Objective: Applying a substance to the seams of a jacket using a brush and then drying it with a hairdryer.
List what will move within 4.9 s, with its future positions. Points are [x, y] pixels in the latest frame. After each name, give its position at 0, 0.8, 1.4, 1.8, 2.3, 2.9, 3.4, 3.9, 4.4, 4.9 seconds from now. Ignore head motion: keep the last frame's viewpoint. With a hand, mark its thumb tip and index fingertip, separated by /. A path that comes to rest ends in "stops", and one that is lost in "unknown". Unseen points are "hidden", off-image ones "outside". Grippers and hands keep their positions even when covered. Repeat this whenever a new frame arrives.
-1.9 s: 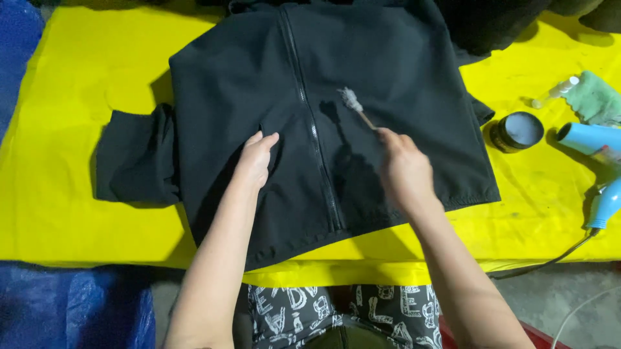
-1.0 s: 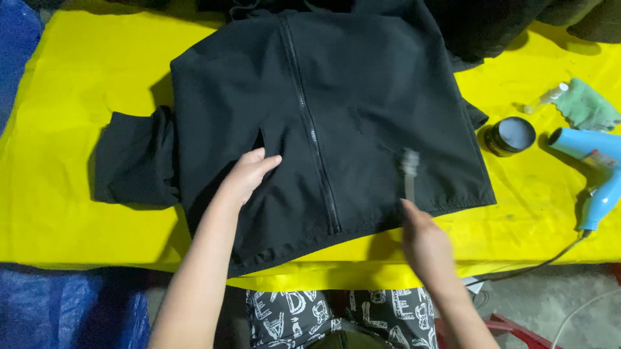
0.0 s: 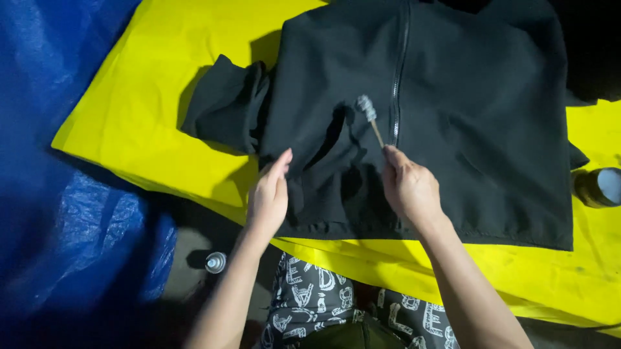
wooden stick brush with grey swab tip: [374, 123] [341, 204] [421, 182] [413, 234] [434, 195] [428, 206] [347, 213] [351, 187] [394, 134] [444, 144]
black zip jacket: [395, 114] [392, 122] [397, 126] [397, 126] [397, 126] [397, 126] [397, 128] [396, 124] stops
left hand: [278, 179]/[288, 151] [294, 173]/[305, 159] [294, 195]/[301, 178] [349, 228]/[357, 218] [363, 265]/[364, 244] [331, 242]/[323, 226] [321, 206]/[333, 219] [312, 198]/[328, 194] [307, 199]/[324, 192] [348, 213]/[356, 206]
right hand: [386, 167]/[383, 148] [366, 238]/[363, 223] [443, 228]/[434, 210] [453, 277]/[439, 259] [465, 235]/[457, 218] [459, 236]/[456, 227] [376, 242]/[374, 237] [383, 218]/[369, 199] [423, 164]/[409, 145] [471, 185]/[459, 163]

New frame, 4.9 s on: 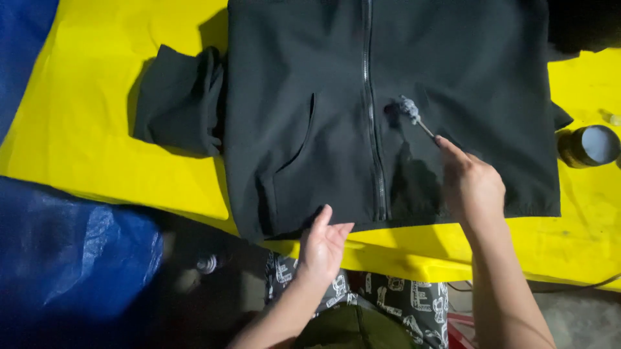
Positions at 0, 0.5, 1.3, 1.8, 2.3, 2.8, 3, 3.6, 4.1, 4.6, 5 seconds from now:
wooden stick brush with grey swab tip: [421, 123] [400, 201] [413, 156] [421, 155] [402, 117] [403, 136] [479, 138] [409, 189] [419, 224] [435, 169] [487, 176]
black zip jacket: [370, 100] [371, 103] [375, 108] [375, 108] [372, 100] [379, 101] [379, 105] [383, 108] [385, 112] [382, 107] [381, 104]
left hand: [327, 208]/[335, 198] [353, 200]/[357, 189] [363, 203]/[375, 205] [359, 202]/[376, 205] [367, 207]/[380, 212] [374, 202]/[397, 203] [372, 203]/[377, 205] [377, 200]/[403, 215] [383, 202]/[391, 201] [400, 230]/[413, 230] [414, 123]/[413, 125]
right hand: [452, 165]/[438, 142] [444, 217]/[428, 206] [447, 186]/[435, 171] [452, 186]/[442, 172] [424, 168]/[411, 138] [426, 185]/[412, 158] [486, 186]/[478, 163] [410, 249]/[408, 218] [429, 281]/[422, 250] [432, 228]/[432, 195] [477, 225]/[478, 196]

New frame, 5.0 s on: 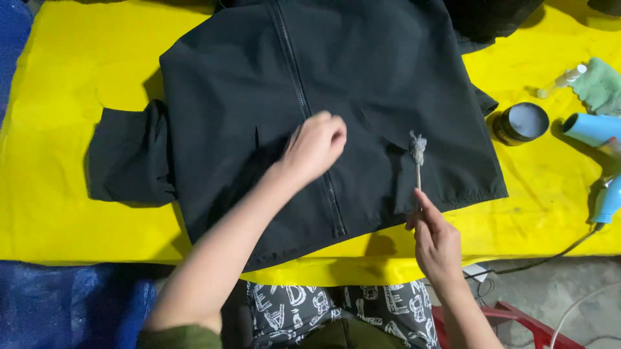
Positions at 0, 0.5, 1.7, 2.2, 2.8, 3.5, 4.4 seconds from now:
wooden stick brush with grey swab tip: [418, 172] [380, 165] [350, 128] [406, 171] [302, 140] [309, 141] [359, 128]
left hand: [342, 135]/[341, 138] [351, 104]/[352, 112] [310, 110]/[317, 106] [290, 112]/[296, 100] [248, 149]/[254, 145] [263, 158]/[262, 155] [263, 172]/[251, 182]
right hand: [419, 220]/[415, 192] [381, 216]/[378, 184] [352, 182]/[347, 147] [393, 210]/[393, 185] [335, 172]/[323, 154] [339, 163]/[330, 154] [387, 155]/[385, 147]

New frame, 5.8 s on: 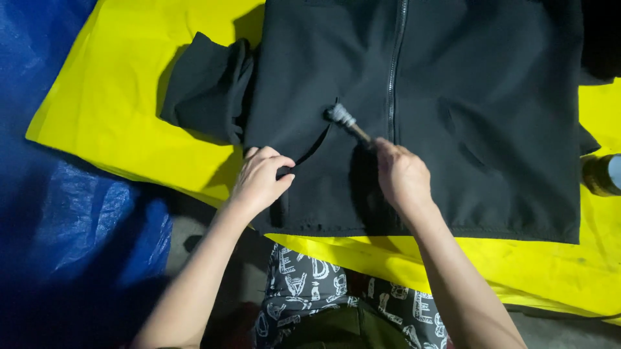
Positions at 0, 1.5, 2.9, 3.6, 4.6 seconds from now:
wooden stick brush with grey swab tip: [354, 128] [387, 104] [430, 126] [482, 136] [392, 140]
black zip jacket: [391, 109] [389, 107] [388, 92] stops
left hand: [290, 177]/[294, 168] [308, 172]/[305, 163] [357, 92]/[360, 73] [350, 100]/[341, 68] [290, 161]/[288, 137]
right hand: [383, 157]/[377, 141] [412, 132]/[404, 119] [442, 173]/[434, 148] [483, 186]/[480, 158] [419, 180]/[406, 153]

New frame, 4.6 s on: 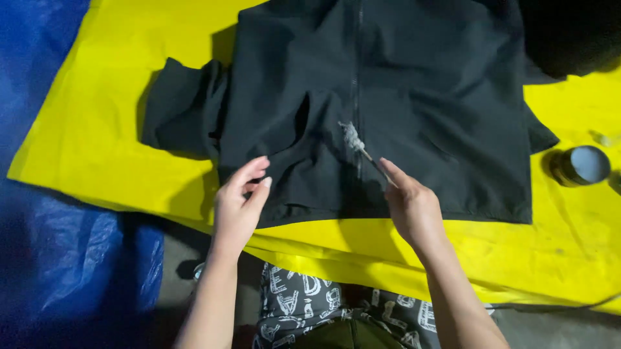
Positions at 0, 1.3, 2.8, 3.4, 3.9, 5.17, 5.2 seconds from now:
wooden stick brush with grey swab tip: [365, 153] [393, 123] [461, 179] [413, 146] [467, 209] [388, 113] [388, 116]
black zip jacket: [356, 107] [356, 104] [358, 110] [357, 113] [361, 114] [363, 119] [363, 119]
left hand: [268, 181]/[264, 158] [316, 131]/[316, 109] [399, 102]/[405, 109] [407, 102]/[405, 114] [409, 106]/[409, 113] [361, 261]/[361, 236] [361, 260]/[359, 233]
right hand: [394, 189]/[379, 165] [418, 154]/[410, 147] [466, 228]/[460, 205] [405, 190]/[403, 167] [454, 244]/[456, 217] [420, 139]/[408, 126] [421, 139]/[409, 126]

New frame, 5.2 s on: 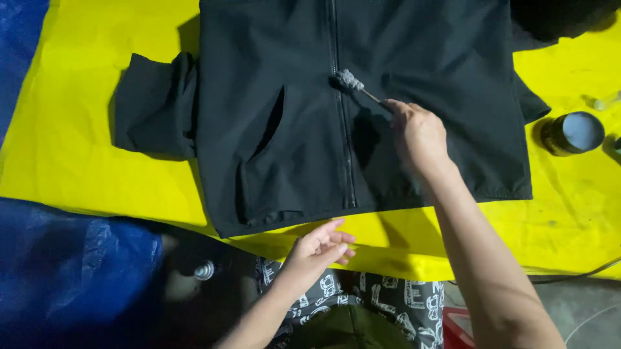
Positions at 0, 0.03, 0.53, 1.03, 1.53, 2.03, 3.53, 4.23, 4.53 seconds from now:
wooden stick brush with grey swab tip: [365, 91] [365, 93] [390, 185] [353, 115] [355, 185] [352, 79] [376, 98] [400, 134] [471, 168]
left hand: [344, 246]/[345, 221] [344, 245]/[343, 218] [330, 228]/[330, 206] [307, 246]/[300, 220] [313, 222]/[315, 224] [296, 200]/[299, 186] [359, 185]/[365, 175] [358, 175]/[364, 167] [359, 177]/[367, 170]
right hand: [399, 116]/[387, 103] [400, 116]/[389, 103] [436, 205]/[425, 203] [391, 132]/[387, 141] [397, 205]/[385, 194] [380, 104]/[374, 93] [378, 144]/[375, 121] [386, 185]/[388, 157] [453, 215]/[454, 188]

